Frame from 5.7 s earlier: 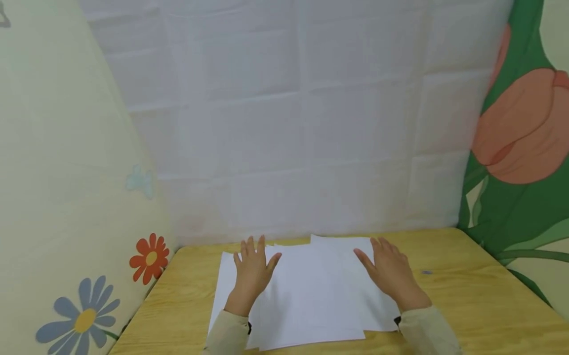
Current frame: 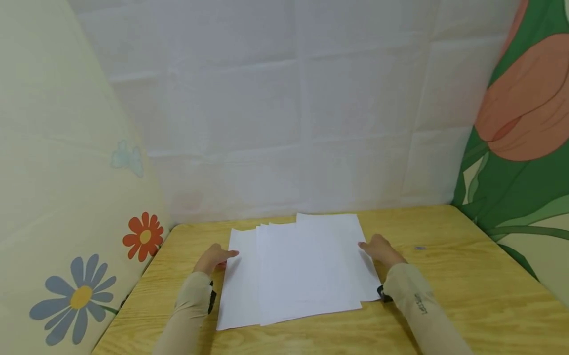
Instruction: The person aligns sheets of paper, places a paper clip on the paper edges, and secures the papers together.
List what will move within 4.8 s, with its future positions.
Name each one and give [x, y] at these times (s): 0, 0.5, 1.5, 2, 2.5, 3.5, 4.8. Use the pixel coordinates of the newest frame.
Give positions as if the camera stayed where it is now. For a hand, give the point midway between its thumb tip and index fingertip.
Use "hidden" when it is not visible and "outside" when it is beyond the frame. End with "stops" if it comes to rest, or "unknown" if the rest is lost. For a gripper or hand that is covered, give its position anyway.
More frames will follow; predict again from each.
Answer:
stack of white paper sheets: [298, 267] [299, 268] [300, 269] [301, 269] [303, 268] [306, 270] [308, 273]
left hand: [232, 258] [234, 257] [242, 258] [246, 257] [250, 256] [259, 255] [273, 257]
right hand: [372, 245] [370, 248] [363, 250] [358, 251] [356, 251] [352, 255] [347, 255]

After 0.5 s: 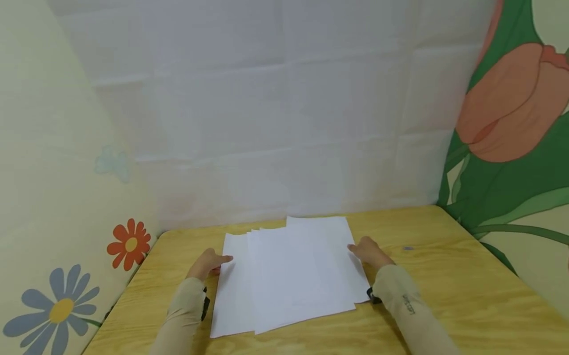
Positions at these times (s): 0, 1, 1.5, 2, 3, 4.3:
left hand: [224, 262] [232, 263] [236, 262] [240, 261] [250, 260] [263, 261]
right hand: [359, 249] [353, 252] [348, 253] [346, 253] [343, 256] [337, 257]

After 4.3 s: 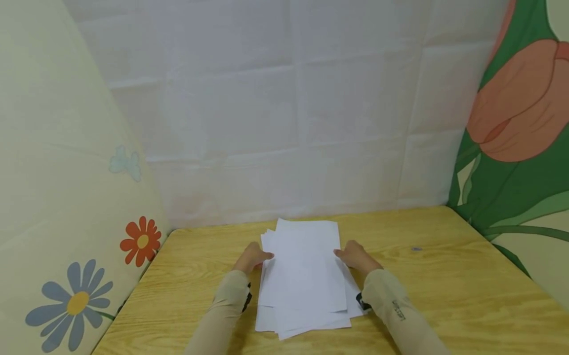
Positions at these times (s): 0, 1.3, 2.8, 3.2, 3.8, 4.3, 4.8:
stack of white paper sheets: [306, 275] [306, 275] [307, 269] [307, 266] [307, 261] [309, 252] [309, 232]
left hand: [270, 259] [267, 257] [273, 250] [272, 248] [273, 246] [275, 241] [274, 232]
right hand: [344, 257] [344, 256] [343, 259] [343, 260] [344, 256] [347, 246] [350, 223]

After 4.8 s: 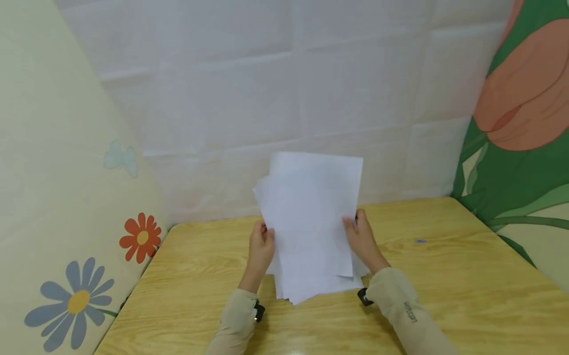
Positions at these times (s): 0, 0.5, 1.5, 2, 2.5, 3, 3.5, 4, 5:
stack of white paper sheets: [309, 227] [311, 203] [308, 208] [308, 212] [308, 213] [307, 214] [306, 216] [306, 219] [307, 222]
left hand: [274, 228] [271, 219] [269, 218] [274, 220] [274, 219] [273, 219] [274, 219] [268, 206] [271, 216]
right hand: [351, 218] [352, 214] [346, 212] [345, 218] [344, 216] [345, 216] [342, 216] [343, 199] [342, 204]

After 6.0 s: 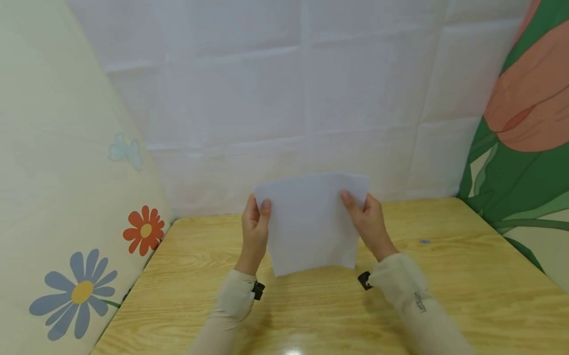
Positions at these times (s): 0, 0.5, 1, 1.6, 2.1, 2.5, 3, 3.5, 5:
stack of white paper sheets: [311, 223] [311, 223] [311, 223] [311, 223] [312, 226] [315, 242] [316, 256] [314, 256] [332, 270]
left hand: [271, 199] [272, 200] [275, 204] [277, 206] [276, 202] [276, 203] [275, 217] [275, 219] [286, 230]
right hand: [346, 195] [341, 204] [339, 207] [338, 211] [337, 209] [336, 217] [336, 235] [337, 239] [362, 220]

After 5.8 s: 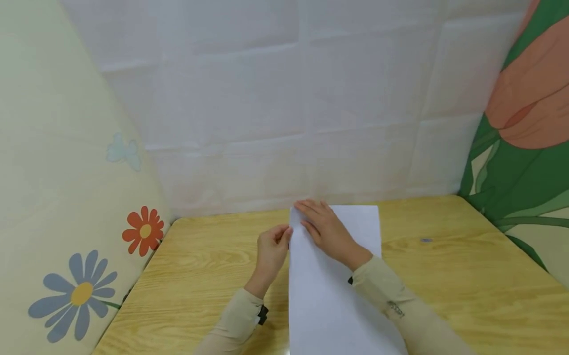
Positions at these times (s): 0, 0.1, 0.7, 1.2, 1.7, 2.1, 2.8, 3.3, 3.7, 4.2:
stack of white paper sheets: [338, 278] [338, 278] [333, 277] [332, 272] [327, 258] [325, 220] [324, 219] [325, 220] [324, 227] [327, 256]
left hand: [296, 230] [296, 231] [291, 231] [286, 228] [289, 222] [288, 209] [290, 212] [289, 210] [287, 208] [289, 228]
right hand: [301, 215] [302, 215] [342, 201] [359, 227] [356, 215] [361, 193] [352, 204] [349, 209] [348, 211] [345, 237]

